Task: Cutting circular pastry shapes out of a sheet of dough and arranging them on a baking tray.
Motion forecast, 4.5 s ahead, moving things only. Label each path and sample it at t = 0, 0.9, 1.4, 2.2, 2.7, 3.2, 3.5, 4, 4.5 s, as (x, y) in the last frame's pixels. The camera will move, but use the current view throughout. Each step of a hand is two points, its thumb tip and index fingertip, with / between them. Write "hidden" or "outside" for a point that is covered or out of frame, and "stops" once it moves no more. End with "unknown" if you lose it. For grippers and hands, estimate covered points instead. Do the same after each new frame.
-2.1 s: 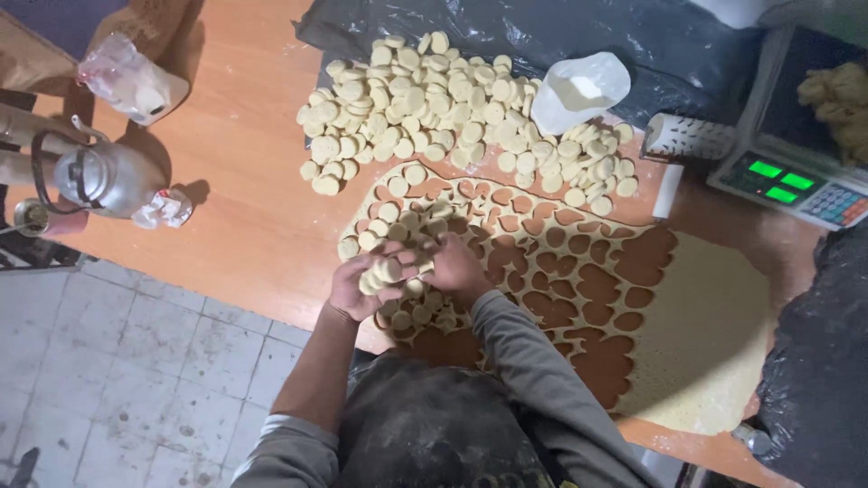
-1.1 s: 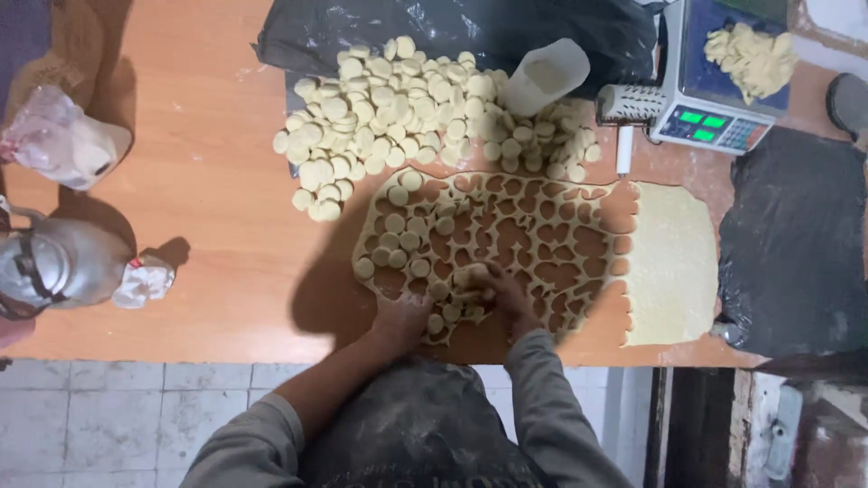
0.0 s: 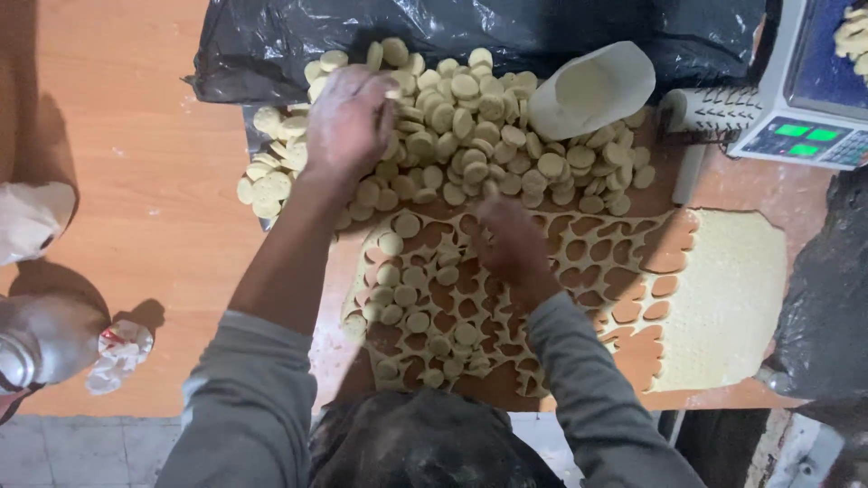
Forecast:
left hand: (386, 100)/(390, 81) (383, 270)/(392, 246) (380, 267)/(388, 253) (367, 271)/(377, 263) (373, 324)/(382, 289) (377, 328)/(368, 306) (335, 336)/(344, 316) (340, 362)/(342, 334) (379, 392)/(385, 373)
right hand: (479, 226)/(482, 212) (459, 280)/(473, 249) (451, 219)/(465, 210) (404, 296)/(407, 273) (421, 304)/(419, 277) (410, 341)/(419, 314) (373, 352)/(375, 317) (452, 353)/(443, 331) (424, 372)/(436, 346)

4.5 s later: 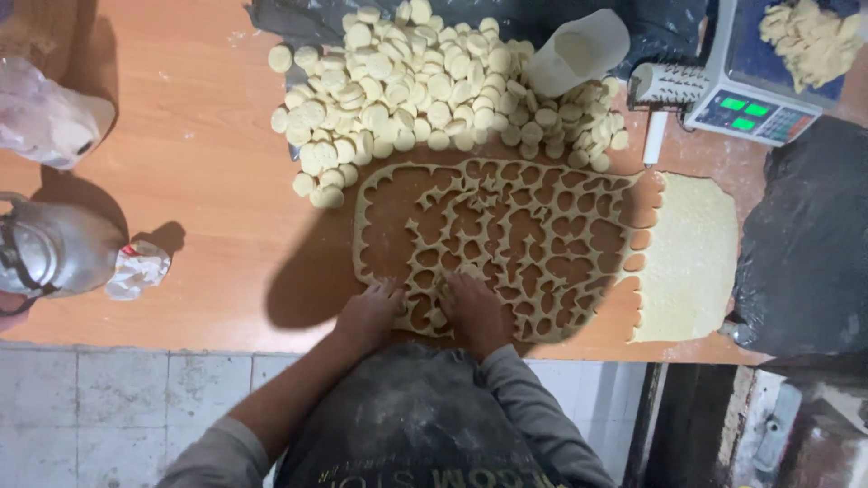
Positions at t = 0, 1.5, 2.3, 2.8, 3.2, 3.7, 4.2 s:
handful of dough rounds: hidden hidden hidden (476, 281) (476, 282) (496, 300) (478, 285)
left hand: (394, 318)/(400, 302) (402, 231)/(402, 222) (456, 307)/(449, 290) (461, 304)/(458, 289) (478, 319)/(474, 297) (463, 295)/(474, 292) (465, 254)/(488, 262)
right hand: (439, 296)/(450, 273) (477, 292)/(477, 262) (481, 301)/(493, 284) (486, 273)/(488, 259) (478, 295)/(480, 287) (526, 297)/(515, 279) (500, 278)/(492, 261)

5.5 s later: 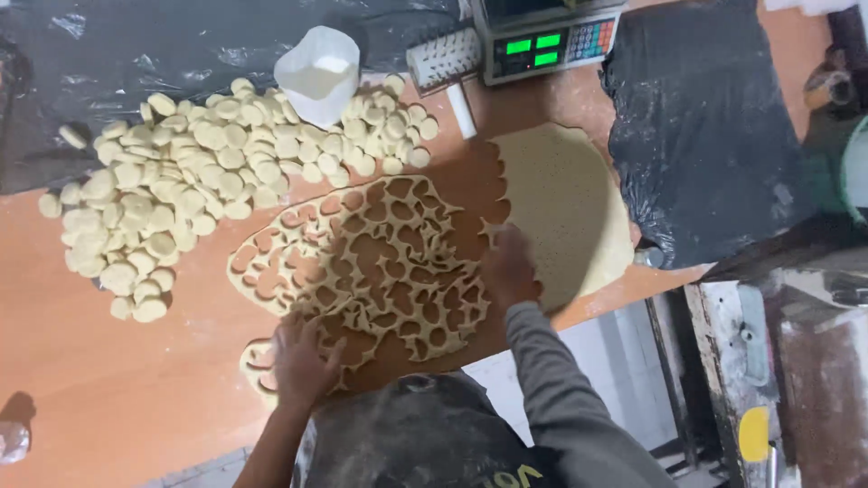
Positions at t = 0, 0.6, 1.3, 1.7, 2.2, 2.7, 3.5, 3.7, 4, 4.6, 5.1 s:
perforated dough scrap: (369, 275) (362, 270) (363, 245) (368, 232) (361, 302) (386, 312) (365, 263) (351, 303) (361, 296) (450, 192) (482, 121)
left hand: (339, 341)/(310, 317) (370, 331)/(343, 306) (356, 344)/(335, 308) (324, 266)/(278, 214) (304, 332)/(300, 290) (336, 330)/(352, 275) (365, 286)/(361, 244) (346, 329)/(336, 273) (332, 344)/(321, 273) (434, 224)/(435, 165) (514, 17)/outside
right hand: (474, 264)/(483, 250) (471, 266)/(470, 251) (382, 346)/(380, 299) (422, 229)/(432, 210) (487, 290)/(497, 268) (419, 338)/(417, 290) (380, 292)/(373, 248) (372, 308)/(355, 279) (402, 325)/(409, 272) (439, 214)/(451, 180) (550, 29)/outside

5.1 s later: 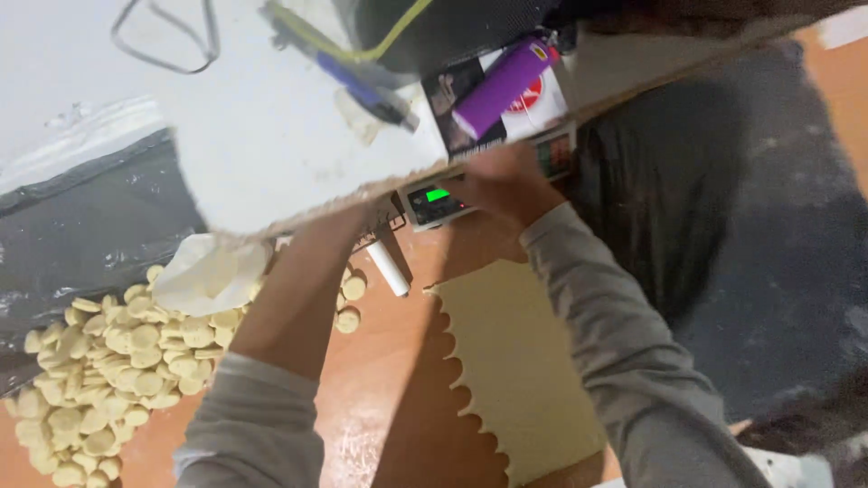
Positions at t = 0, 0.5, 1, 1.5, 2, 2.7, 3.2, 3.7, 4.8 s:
perforated dough scrap: (377, 366) (396, 279) (420, 170) stops
left hand: (413, 177)/(410, 129) (403, 154)/(401, 119) (375, 407)/(368, 377) outside outside outside outside outside outside
right hand: (458, 193)/(481, 140) (481, 175)/(503, 133) (451, 353)/(462, 317) outside outside outside outside outside outside

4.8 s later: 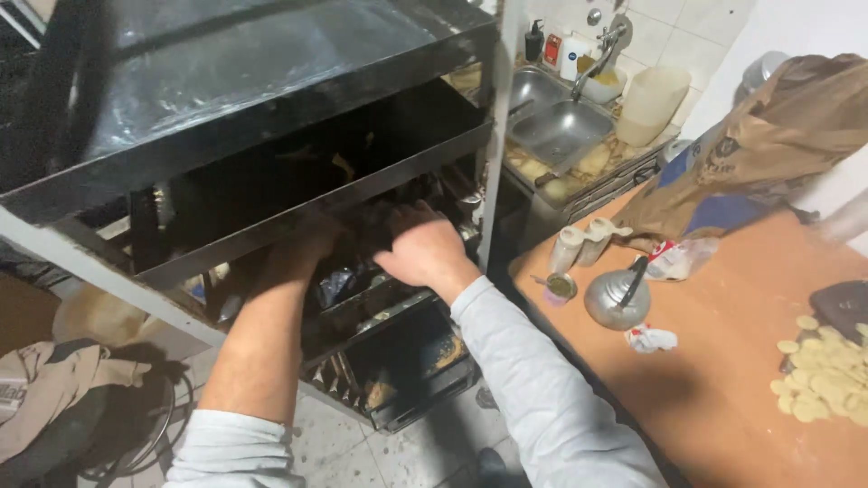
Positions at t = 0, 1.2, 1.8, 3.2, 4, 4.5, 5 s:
black baking tray: (271, 88) (334, 81) (470, 300) outside outside stops
left hand: (354, 227)/(342, 204) (360, 233)/(362, 215) (424, 280)/(443, 272) (529, 487)/(521, 479) (654, 409)/(648, 370) (649, 402)/(647, 375) (655, 422)/(673, 441)
right hand: (375, 258)/(393, 226) (346, 238)/(371, 143) (820, 456)/(829, 434) outside (704, 480)/(729, 467) (653, 399)/(671, 399) (670, 469)/(681, 452)

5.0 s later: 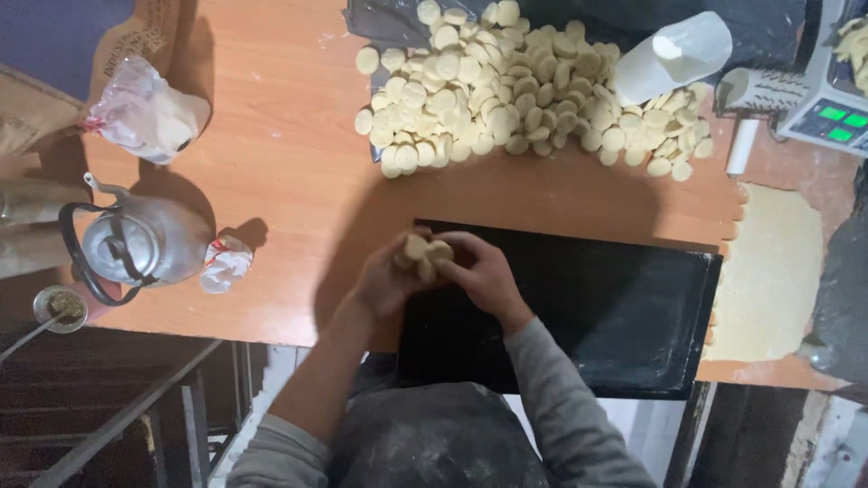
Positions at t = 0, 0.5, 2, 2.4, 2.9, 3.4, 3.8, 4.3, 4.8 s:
dough round: hidden (382, 368) (431, 261) (430, 252) stops
dough round: hidden hidden (381, 326) (407, 322) (425, 275) stops
dough round: hidden hidden hidden hidden (389, 349) (412, 325) (432, 298) stops
dough round: hidden hidden hidden hidden hidden (386, 325) (385, 321) (388, 337) (436, 329)
left hand: (399, 235)/(426, 231) (378, 347)/(399, 362) (391, 334)/(400, 330) (404, 346)/(419, 332) (397, 349)/(402, 346) (402, 341)/(411, 317) (395, 328)/(403, 308) (399, 331)/(412, 313) (379, 303)/(397, 302)
right hand: (436, 269)/(435, 244) (432, 260)/(442, 241) (432, 273)/(444, 256) (420, 311)/(422, 292) (426, 294)/(433, 277) (432, 300)/(439, 284) (434, 307)/(445, 294) (431, 312)/(443, 294) (433, 333)/(442, 318)

